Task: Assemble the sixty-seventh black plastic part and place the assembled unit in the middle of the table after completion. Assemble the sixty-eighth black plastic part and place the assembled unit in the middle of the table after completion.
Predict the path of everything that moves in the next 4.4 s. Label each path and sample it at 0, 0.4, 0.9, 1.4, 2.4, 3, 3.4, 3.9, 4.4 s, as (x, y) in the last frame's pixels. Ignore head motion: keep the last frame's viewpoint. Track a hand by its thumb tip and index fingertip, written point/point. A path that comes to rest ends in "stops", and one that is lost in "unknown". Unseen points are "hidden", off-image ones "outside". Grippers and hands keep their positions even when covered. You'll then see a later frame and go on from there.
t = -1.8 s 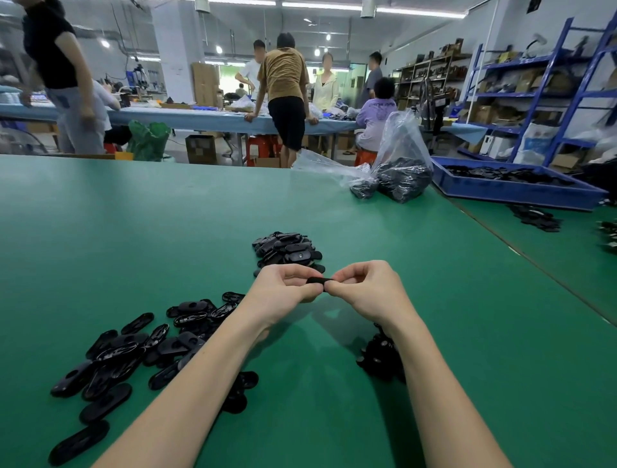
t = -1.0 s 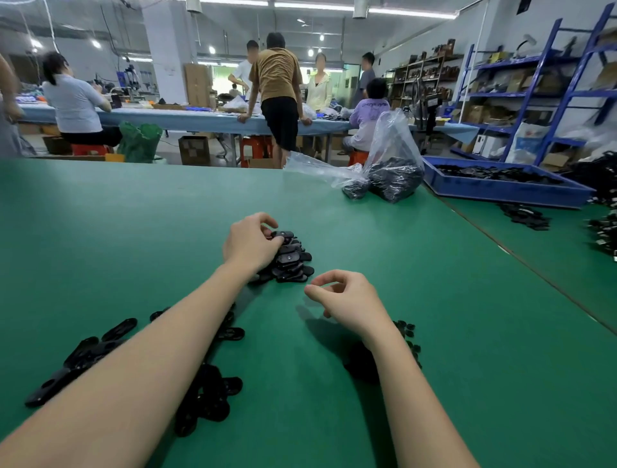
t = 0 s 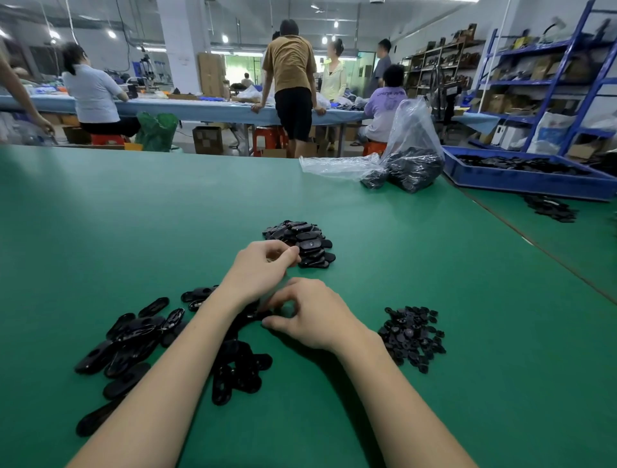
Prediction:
black oval plastic part: (262, 315) (325, 268) (327, 269) (325, 265) (337, 266) (334, 266) (333, 262) (332, 258) (328, 267)
left hand: (296, 248)/(298, 263) (312, 262)/(320, 262) (315, 268)/(319, 266) (318, 269)/(318, 261) (328, 268)/(332, 260) (330, 276)/(336, 259) (330, 272)/(336, 257) (333, 268)/(337, 255) (329, 273)/(335, 267)
right hand: (263, 318)/(260, 308) (331, 266)/(326, 273) (371, 341)/(371, 328) (367, 319)/(373, 314) (351, 263)/(345, 258) (341, 264)/(344, 261) (337, 259)/(343, 261) (337, 265)/(340, 263) (337, 268)/(341, 269)

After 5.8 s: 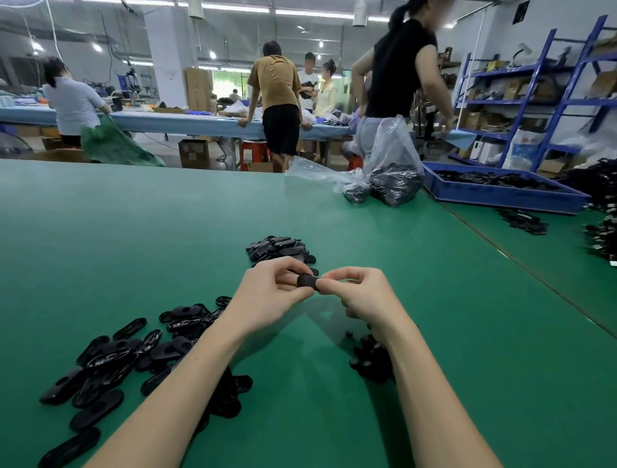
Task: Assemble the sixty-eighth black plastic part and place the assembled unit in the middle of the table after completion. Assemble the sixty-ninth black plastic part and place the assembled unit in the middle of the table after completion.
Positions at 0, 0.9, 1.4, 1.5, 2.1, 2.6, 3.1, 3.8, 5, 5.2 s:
black oval plastic part: (308, 282) (264, 250) hidden hidden hidden hidden hidden hidden hidden hidden
black oval plastic part: hidden hidden (233, 319) (239, 327) (299, 290) (300, 287) (311, 291) (293, 284) (304, 284) (305, 283)
small black round insert: (349, 335) (349, 335) (349, 335) (349, 335) (349, 335) (337, 325) (315, 322) (314, 319) hidden hidden
left hand: (312, 292)/(312, 278) (274, 248)/(273, 249) (249, 249)/(262, 277) (251, 249)/(263, 278) (293, 295)/(302, 283) (295, 301)/(301, 283) (305, 304)/(308, 288) (288, 293)/(294, 279) (307, 294)/(308, 278) (308, 293)/(311, 279)
right hand: (317, 282)/(323, 282) (301, 299)/(301, 302) (243, 324)/(236, 309) (243, 322)/(246, 314) (335, 294)/(335, 301) (340, 320)/(342, 325) (322, 288)/(318, 287) (317, 315)/(314, 313) (313, 285)/(312, 283) (312, 284)/(313, 283)

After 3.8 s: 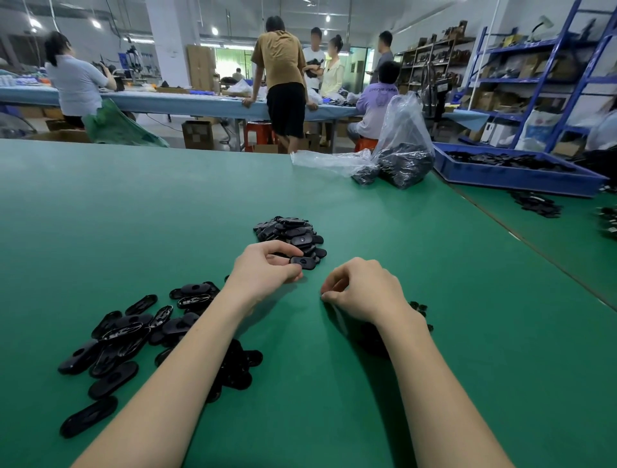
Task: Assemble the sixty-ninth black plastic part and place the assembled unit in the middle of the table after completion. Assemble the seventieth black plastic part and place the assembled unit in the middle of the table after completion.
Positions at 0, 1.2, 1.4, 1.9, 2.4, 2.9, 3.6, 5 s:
black oval plastic part: (303, 262) (313, 263) (315, 262) (312, 260) (310, 260) (310, 263) (292, 223) hidden
left hand: (297, 271)/(303, 258) (316, 272)/(318, 257) (318, 271)/(321, 257) (314, 268)/(319, 259) (314, 267)/(317, 258) (313, 267)/(314, 260) (297, 223)/(291, 215) (285, 255)/(297, 252)
right hand: (326, 293)/(323, 292) (323, 264)/(322, 262) (322, 263)/(323, 262) (316, 265)/(327, 265) (317, 263)/(325, 265) (317, 266)/(325, 269) (321, 264)/(323, 268) (306, 271)/(308, 269)

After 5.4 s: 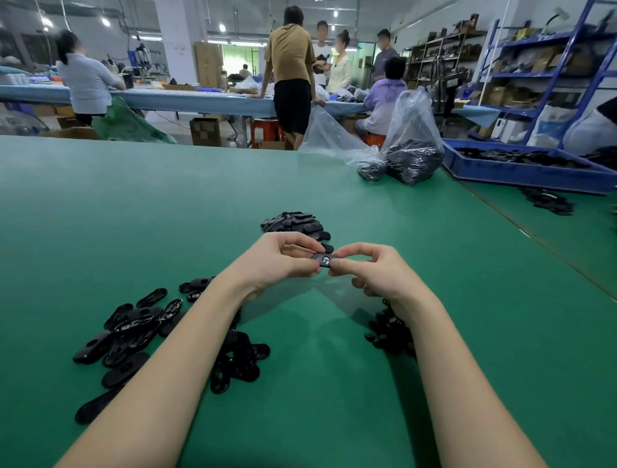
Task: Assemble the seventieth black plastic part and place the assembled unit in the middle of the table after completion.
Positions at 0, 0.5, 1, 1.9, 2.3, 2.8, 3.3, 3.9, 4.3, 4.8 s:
left hand: (315, 267)/(322, 254) (318, 276)/(324, 263) (324, 271)/(330, 257) (328, 270)/(331, 253) (326, 268)/(328, 254) (331, 271)/(331, 259) (330, 268)/(330, 257) (329, 266)/(333, 253) (319, 257)/(318, 247) (305, 213)/(302, 212)
right hand: (332, 263)/(334, 260) (374, 318)/(372, 309) (339, 266)/(345, 265) (330, 257)/(340, 262) (335, 261)/(339, 262) (336, 267)/(341, 269) (333, 265)/(341, 267) (339, 262)/(342, 263) (343, 248)/(345, 253) (338, 260)/(339, 264)

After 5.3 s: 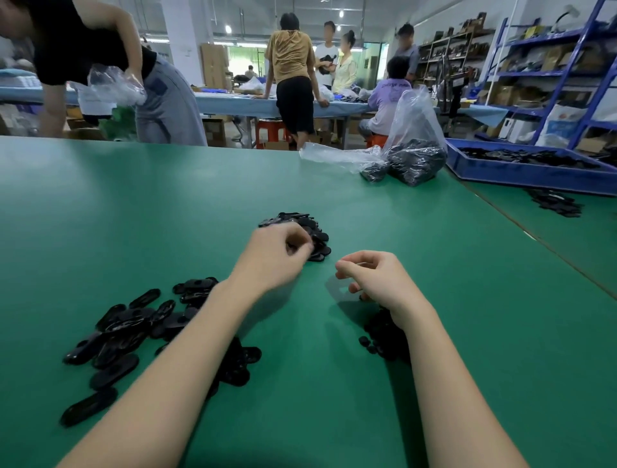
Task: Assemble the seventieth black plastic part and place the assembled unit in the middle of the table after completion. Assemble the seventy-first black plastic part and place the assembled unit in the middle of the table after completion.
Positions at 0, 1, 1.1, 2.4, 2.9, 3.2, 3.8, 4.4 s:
black oval plastic part: hidden (251, 292) (275, 286) (312, 269) (311, 258) (310, 255) (326, 257) (325, 264)
left hand: (307, 246)/(311, 248) (257, 215)/(272, 248) (262, 219)/(276, 247) (316, 272)/(321, 258) (305, 259)/(314, 254) (304, 258)/(312, 250) (319, 265)/(323, 251) (324, 272)/(328, 257)
right hand: (339, 262)/(338, 266) (256, 287)/(255, 284) (279, 278)/(280, 282) (369, 278)/(363, 279) (360, 294)/(365, 291) (366, 288)/(362, 286) (335, 262)/(337, 260) (329, 263)/(335, 261)

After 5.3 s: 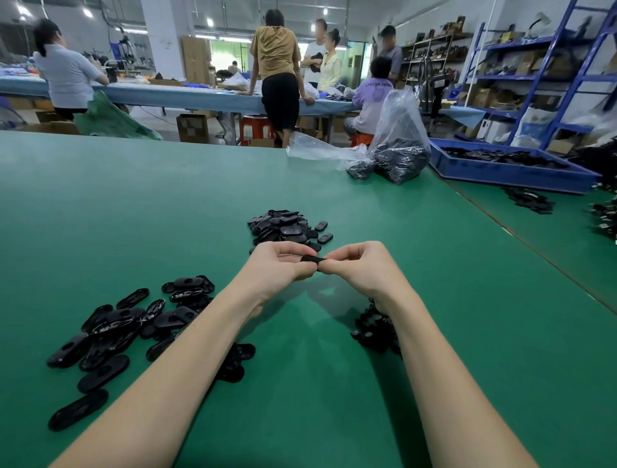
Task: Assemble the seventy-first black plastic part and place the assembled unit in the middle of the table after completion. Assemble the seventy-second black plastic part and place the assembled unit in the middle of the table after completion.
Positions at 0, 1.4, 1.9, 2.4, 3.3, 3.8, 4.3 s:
black oval plastic part: (312, 260) (315, 266) (282, 245) (282, 219) hidden hidden hidden
left hand: (313, 269)/(316, 257) (318, 275)/(319, 264) (293, 247)/(288, 242) (286, 222)/(286, 216) (306, 258)/(311, 272) (304, 281)/(312, 270) (316, 274)/(312, 270)
right hand: (318, 264)/(324, 266) (324, 266)/(325, 262) (330, 265)/(331, 265) (313, 269)/(313, 273) (319, 278)/(317, 273) (348, 340)/(349, 327) (326, 272)/(324, 272)

